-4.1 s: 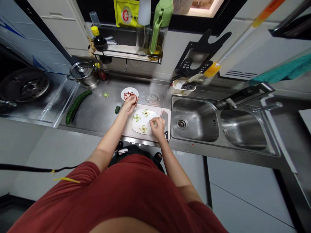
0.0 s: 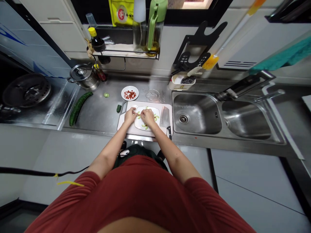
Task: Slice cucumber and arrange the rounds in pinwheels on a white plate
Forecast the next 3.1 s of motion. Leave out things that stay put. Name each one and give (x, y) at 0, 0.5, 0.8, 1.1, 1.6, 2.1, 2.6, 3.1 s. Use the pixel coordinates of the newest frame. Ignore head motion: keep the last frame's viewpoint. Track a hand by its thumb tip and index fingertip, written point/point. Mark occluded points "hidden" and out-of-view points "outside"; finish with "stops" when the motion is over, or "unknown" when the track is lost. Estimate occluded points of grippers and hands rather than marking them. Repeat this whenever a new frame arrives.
left hand: (137, 114)/(136, 109) (138, 114)/(136, 109) (136, 113)/(135, 110) (134, 114)/(132, 111) (135, 120)/(134, 118) (136, 123)/(135, 119) (136, 120)/(134, 116) (136, 119)/(134, 114)
right hand: (142, 114)/(142, 114) (140, 114)/(140, 115) (145, 113)/(144, 113) (159, 117)/(158, 115) (155, 130)/(157, 126) (155, 129)/(158, 124) (157, 125)/(160, 121) (162, 125)/(165, 120)

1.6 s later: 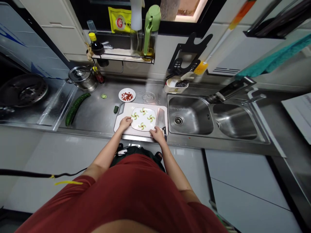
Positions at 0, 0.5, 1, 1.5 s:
right hand: (151, 130)/(153, 127) (150, 129)/(154, 124) (153, 125)/(156, 122) (158, 124)/(160, 120)

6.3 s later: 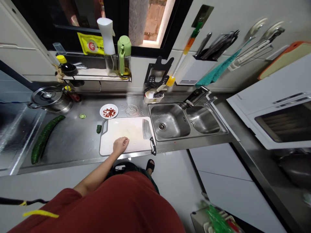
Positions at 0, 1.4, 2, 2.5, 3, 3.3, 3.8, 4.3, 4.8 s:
empty white square plate: hidden hidden hidden (241, 221) (209, 178) (177, 143) (142, 120) (133, 112) (131, 112)
left hand: (128, 140)/(128, 141) (127, 140)/(127, 141) (127, 140)/(127, 141) (127, 140)/(127, 141) (128, 140)/(127, 141) (128, 138)/(127, 138) (134, 127)/(132, 125) (125, 118)/(124, 117) (124, 117)/(123, 115)

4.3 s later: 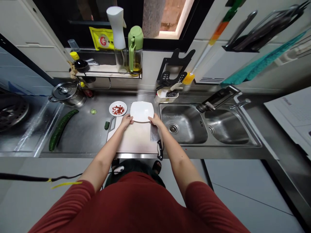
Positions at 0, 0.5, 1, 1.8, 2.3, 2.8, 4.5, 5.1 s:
black-handled kitchen knife: (155, 136) (155, 136) (155, 136) (155, 136) (155, 136) (156, 134) (154, 136) (142, 136)
short cucumber piece: (106, 126) (106, 126) (106, 126) (106, 126) (106, 126) (106, 126) (124, 130) (126, 136)
left hand: (133, 117)/(133, 115) (132, 115)/(132, 113) (132, 115)/(131, 113) (132, 114)/(131, 114) (131, 114)/(130, 114) (128, 117)/(125, 116) (125, 131)/(123, 128) (128, 138)/(128, 135)
right hand: (148, 117)/(150, 114) (147, 115)/(151, 112) (147, 115)/(151, 112) (147, 114)/(151, 113) (153, 126)/(157, 124) (156, 140)/(160, 137) (156, 141)/(158, 140) (145, 141)/(146, 140)

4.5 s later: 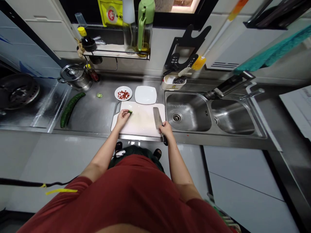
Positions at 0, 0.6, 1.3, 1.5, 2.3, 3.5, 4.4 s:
black-handled kitchen knife: (158, 121) (147, 119) (136, 119) (136, 119) (136, 120) (134, 118) (133, 115)
short cucumber piece: (129, 113) (131, 119) stops
left hand: (130, 114)/(128, 111) (132, 121)/(133, 118) stops
right hand: (160, 126)/(161, 125) (149, 124)/(150, 124) (141, 125)/(141, 125) (140, 126)/(140, 126) (142, 128)/(141, 128) (140, 125)/(138, 124) (138, 123)/(136, 122)

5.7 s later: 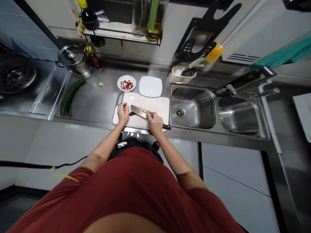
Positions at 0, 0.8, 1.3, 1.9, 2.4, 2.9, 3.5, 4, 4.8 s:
black-handled kitchen knife: (143, 114) (147, 117) (152, 114) (152, 114) (154, 111) (142, 111) (138, 111) (140, 116) (137, 111)
thin cucumber slice: (145, 111) (142, 107) (127, 97) (127, 95) stops
left hand: (127, 106)/(127, 104) (142, 107)/(140, 106) (127, 98)/(125, 98) (125, 95)/(125, 95) (124, 95)/(125, 94) (134, 112)/(135, 111) stops
right hand: (151, 119)/(147, 113) (152, 120)/(149, 115) (158, 120)/(156, 116) (158, 121)/(156, 117) (157, 119)/(157, 116) (146, 118)/(146, 119) (143, 119)/(142, 119) (146, 125)/(144, 123) (143, 120)/(141, 119)

